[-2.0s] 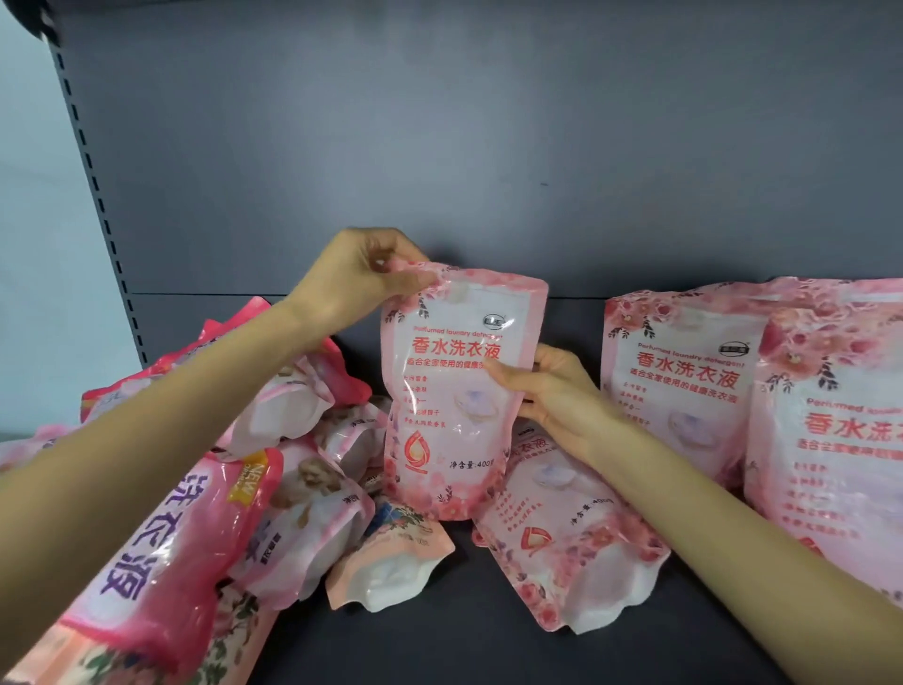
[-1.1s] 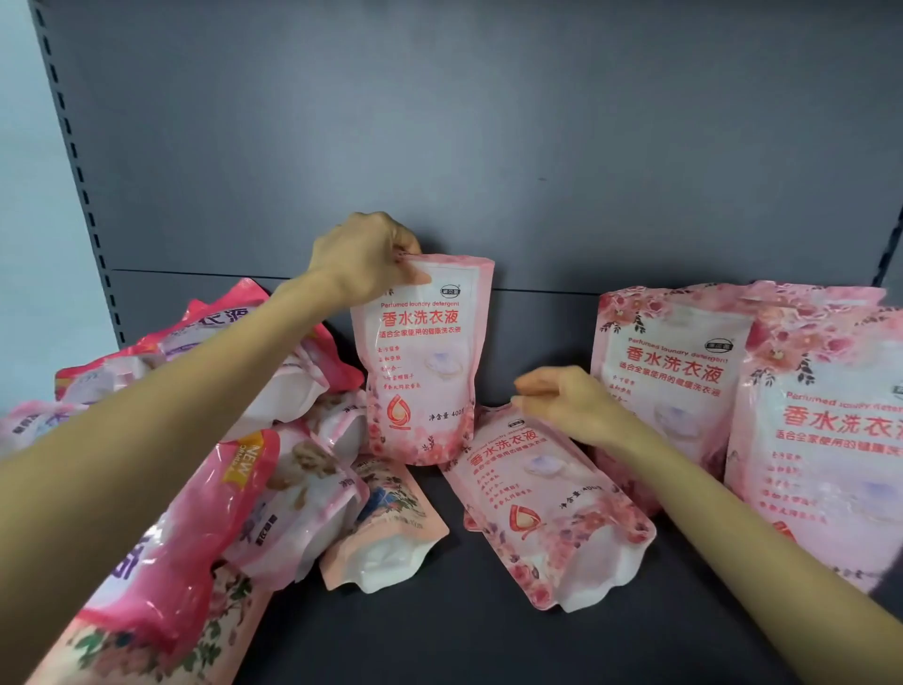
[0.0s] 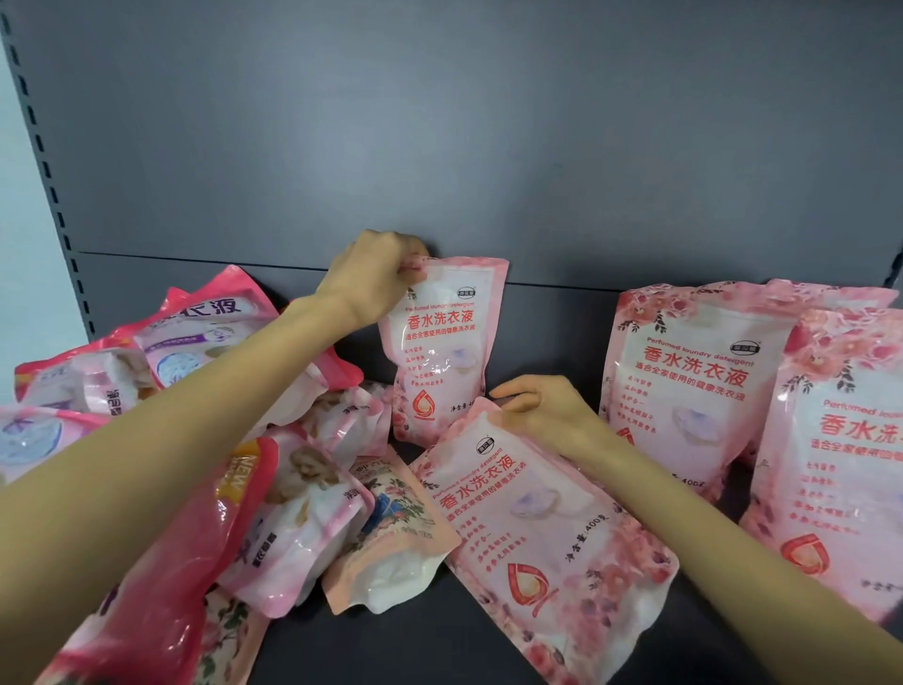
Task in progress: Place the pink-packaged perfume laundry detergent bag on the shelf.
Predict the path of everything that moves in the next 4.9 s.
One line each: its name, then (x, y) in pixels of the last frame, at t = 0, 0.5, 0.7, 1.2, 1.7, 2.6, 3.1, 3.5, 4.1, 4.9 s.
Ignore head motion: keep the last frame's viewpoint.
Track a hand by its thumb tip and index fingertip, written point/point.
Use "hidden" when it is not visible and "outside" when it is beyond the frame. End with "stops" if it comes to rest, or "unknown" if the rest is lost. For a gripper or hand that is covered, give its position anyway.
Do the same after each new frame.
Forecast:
pink floral perfume detergent pouch: (443, 350) (443, 348) (444, 346) (456, 343) (446, 372) (446, 372) hidden hidden hidden hidden
pink floral perfume detergent pouch: (540, 534) (546, 530) (554, 527) (583, 511) (603, 483) (554, 367) (446, 368) stops
pink floral perfume detergent pouch: hidden hidden hidden hidden (587, 502) (587, 502) (587, 502) (557, 486) (537, 473) (590, 435)
left hand: (416, 268)/(423, 268) (412, 264)/(419, 262) (402, 271)/(421, 253) (451, 300)/(464, 242) (518, 353)/(529, 349) (522, 232)/(512, 239) (430, 264)/(422, 269) (431, 264)/(426, 267) (434, 266)/(430, 270) (434, 257)/(425, 256)
right hand: (486, 417)/(487, 396) (487, 424)/(490, 421) (501, 416)/(504, 413) (547, 376)/(550, 375) (603, 354)/(604, 343) (646, 339)/(604, 367) (589, 492)/(586, 464) (583, 496)/(575, 486) (543, 436)/(546, 443) (589, 408)/(596, 389)

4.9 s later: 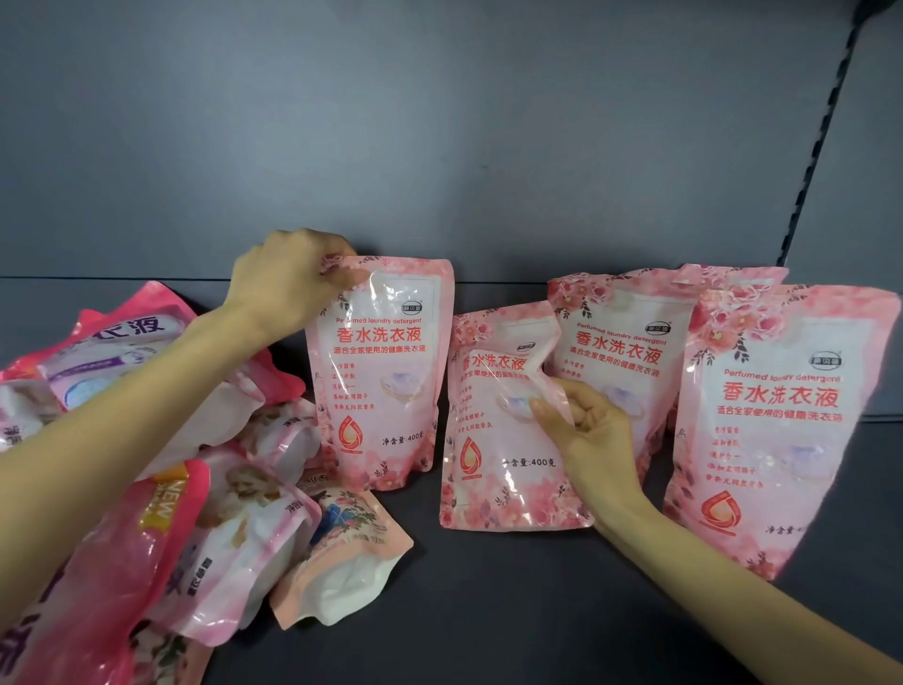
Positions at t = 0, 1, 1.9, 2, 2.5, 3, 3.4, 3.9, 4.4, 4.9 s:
pink floral perfume detergent pouch: (380, 371) (379, 384) (379, 384) (378, 375) (377, 374) (391, 372) (450, 371) (458, 379) (453, 372) (453, 372)
pink floral perfume detergent pouch: (508, 421) (514, 412) (524, 423) (520, 425) (522, 426) (565, 413) (586, 404) (586, 407) (581, 392) (581, 392)
left hand: (366, 261)/(358, 260) (490, 291)/(482, 298) (471, 274)/(459, 265) (423, 273)/(414, 266) (382, 276)/(380, 285) (395, 268)/(392, 275) (454, 265)/(452, 277) (460, 283)/(459, 252) (378, 366)/(349, 325) (222, 401)/(203, 314)
right hand: (527, 397)/(531, 378) (535, 397)/(532, 369) (544, 287)/(534, 271) (534, 297)/(524, 291) (509, 306)/(521, 297) (552, 297)/(562, 293) (572, 282)/(577, 281) (566, 307)/(567, 261) (522, 388)/(546, 319) (535, 439)/(548, 375)

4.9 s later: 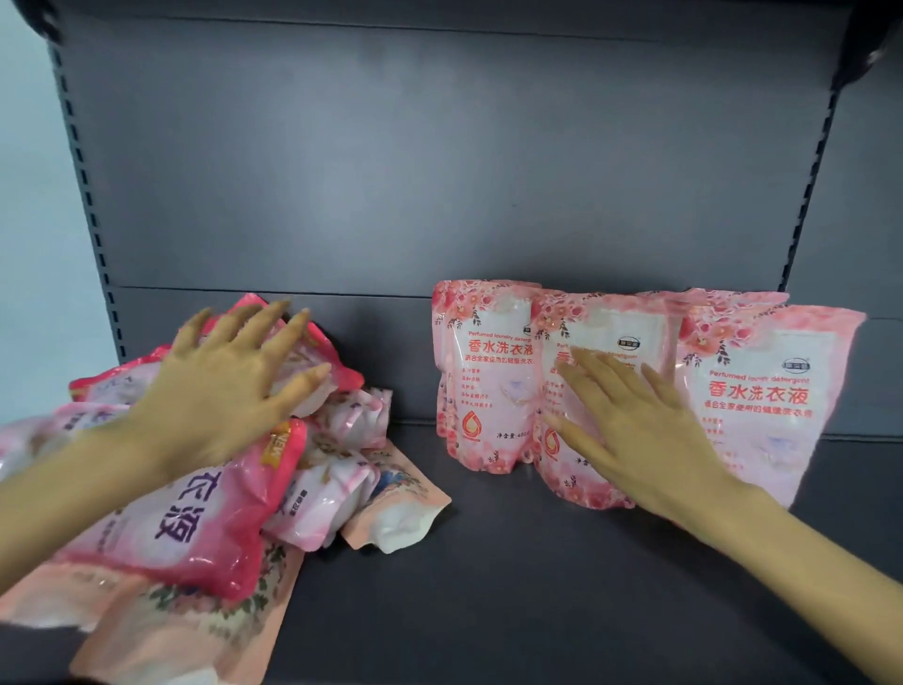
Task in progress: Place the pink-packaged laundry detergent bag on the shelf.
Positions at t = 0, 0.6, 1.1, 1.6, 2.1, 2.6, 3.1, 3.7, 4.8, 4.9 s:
bright pink baby-print detergent pouch: (155, 508) (155, 508) (175, 493) (178, 497) (217, 449) (249, 415) (173, 422) (174, 415) (453, 392) (478, 391)
left hand: (331, 369)/(306, 315) (74, 459)/(71, 373) outside/(35, 438) (43, 422)/(53, 441) (34, 457)/(59, 465) (126, 473)/(67, 479) (218, 316)/(207, 334) (197, 306)/(197, 324) (434, 311)/(442, 308) (455, 314)/(464, 306)
right hand: (551, 417)/(564, 373) (385, 427)/(390, 363) (223, 409)/(254, 375) (248, 454)/(262, 460) (310, 365)/(309, 372) (290, 287)/(301, 301) (196, 271)/(210, 276) (281, 333)/(300, 328) (523, 266)/(549, 283) (543, 261)/(571, 278)

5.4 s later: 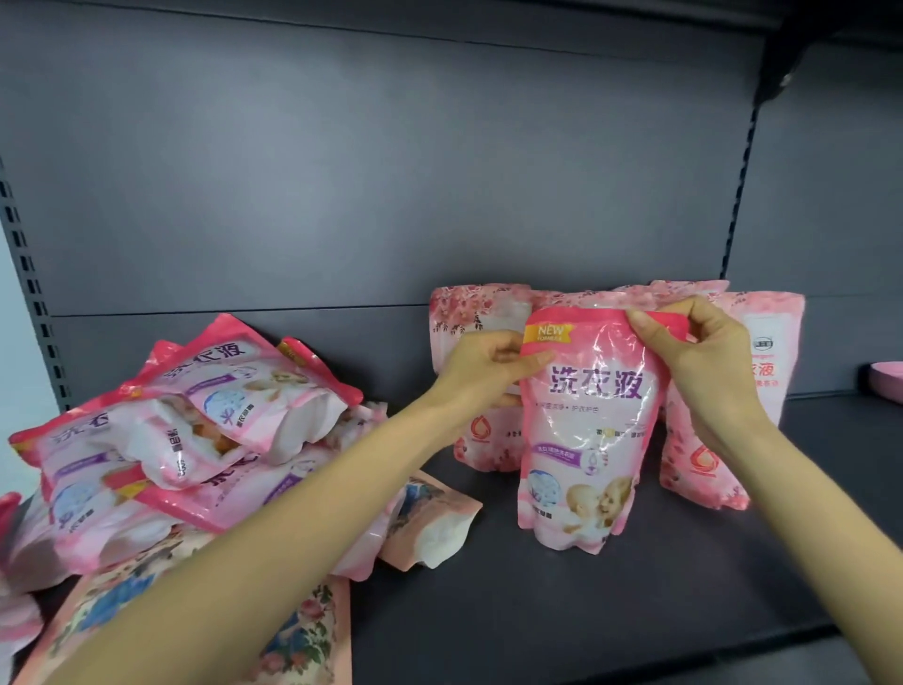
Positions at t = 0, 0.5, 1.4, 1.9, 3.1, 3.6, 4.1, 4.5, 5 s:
bright pink baby-print detergent pouch: (590, 424) (585, 426) (562, 423) stops
bright pink baby-print detergent pouch: (251, 388) (251, 388) (251, 388) (251, 388) (266, 367) (318, 357) (340, 356) (401, 357) (429, 380)
bright pink baby-print detergent pouch: (176, 441) (176, 441) (176, 441) (176, 441) (176, 441) (176, 441) (176, 441) (176, 441) (242, 416)
left hand: (550, 354)/(550, 346) (523, 372)/(530, 366) (118, 471)/(105, 439) (92, 393)/(119, 357) (188, 267)/(189, 274) (287, 220)/(294, 228) (339, 222)/(343, 227) (306, 249)/(312, 291) (306, 356)/(318, 343)
right hand: (628, 311)/(644, 319) (603, 325)/(627, 282) (339, 443)/(354, 366) (254, 354)/(284, 319) (266, 297)/(270, 286) (324, 246)/(331, 244) (356, 244)/(361, 247) (392, 241)/(402, 249) (405, 281)/(407, 280)

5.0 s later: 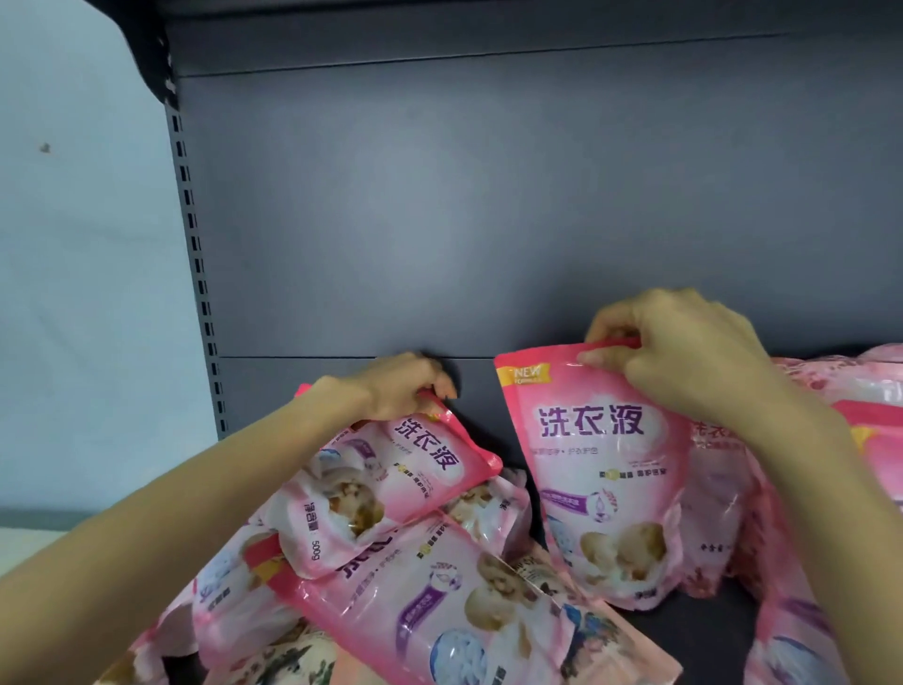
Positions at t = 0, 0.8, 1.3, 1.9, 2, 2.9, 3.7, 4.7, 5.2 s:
bright pink baby-print detergent pouch: (604, 473) (614, 478) (609, 477) (582, 478) (591, 480) outside outside outside outside
bright pink baby-print detergent pouch: (374, 477) (371, 483) (347, 463) (340, 392) (327, 399) (494, 581) (802, 648) (782, 627) (782, 627)
left hand: (440, 411)/(452, 395) (463, 410)/(452, 411) (424, 349)/(421, 350) (330, 222)/(329, 232) (320, 202)/(324, 210) (522, 280)/(521, 293) (836, 450)/(818, 459) outside/(488, 536) (220, 616)/(221, 550)
right hand: (574, 341)/(576, 339) (592, 360)/(588, 347) (587, 351)/(581, 341) (582, 320)/(578, 316) (591, 317)/(587, 313) outside outside outside/(902, 535) (528, 669)/(549, 538)

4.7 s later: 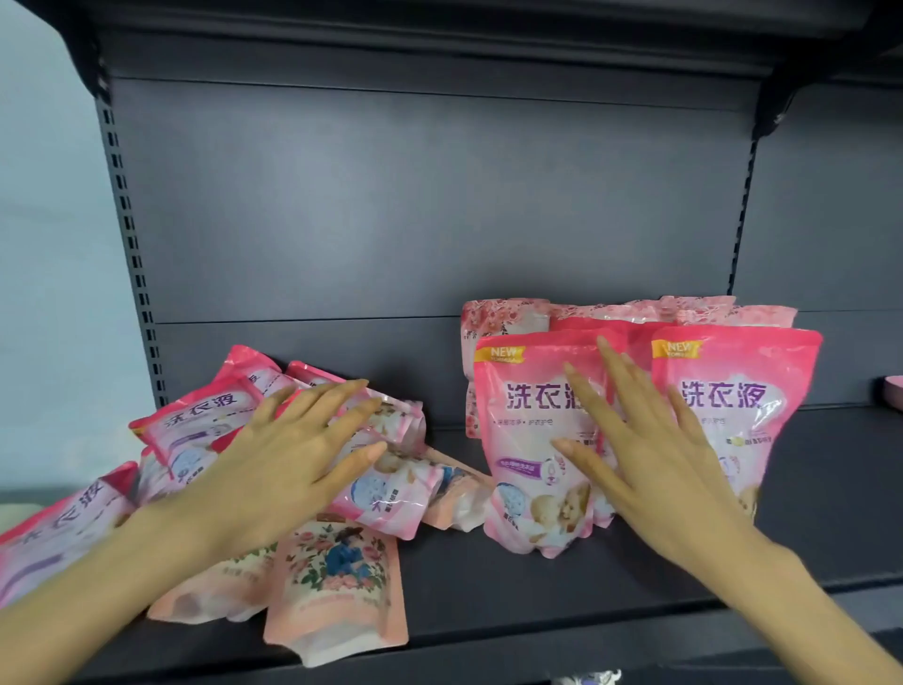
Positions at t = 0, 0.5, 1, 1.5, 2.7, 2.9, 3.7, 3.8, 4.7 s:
bright pink baby-print detergent pouch: (360, 487) (360, 487) (360, 487) (369, 484) (384, 460) (383, 436) (426, 394) (435, 390) (526, 393)
bright pink baby-print detergent pouch: (198, 431) (198, 431) (198, 431) (198, 431) (217, 453) (225, 456) (214, 400) (208, 385) (186, 377)
left hand: (382, 440)/(384, 399) (223, 440)/(201, 432) (134, 465)/(151, 415) (132, 400)/(175, 387) (193, 404)/(173, 408) (189, 408)/(182, 407) (208, 308)/(207, 313) (215, 292)/(209, 304) (196, 292)/(218, 292)
right hand: (559, 438)/(569, 365) (405, 454)/(422, 405) (308, 443)/(309, 377) (230, 450)/(232, 406) (300, 371)/(318, 360) (317, 343)/(329, 333) (384, 311)/(395, 300) (393, 306)/(404, 294) (499, 328)/(501, 314)

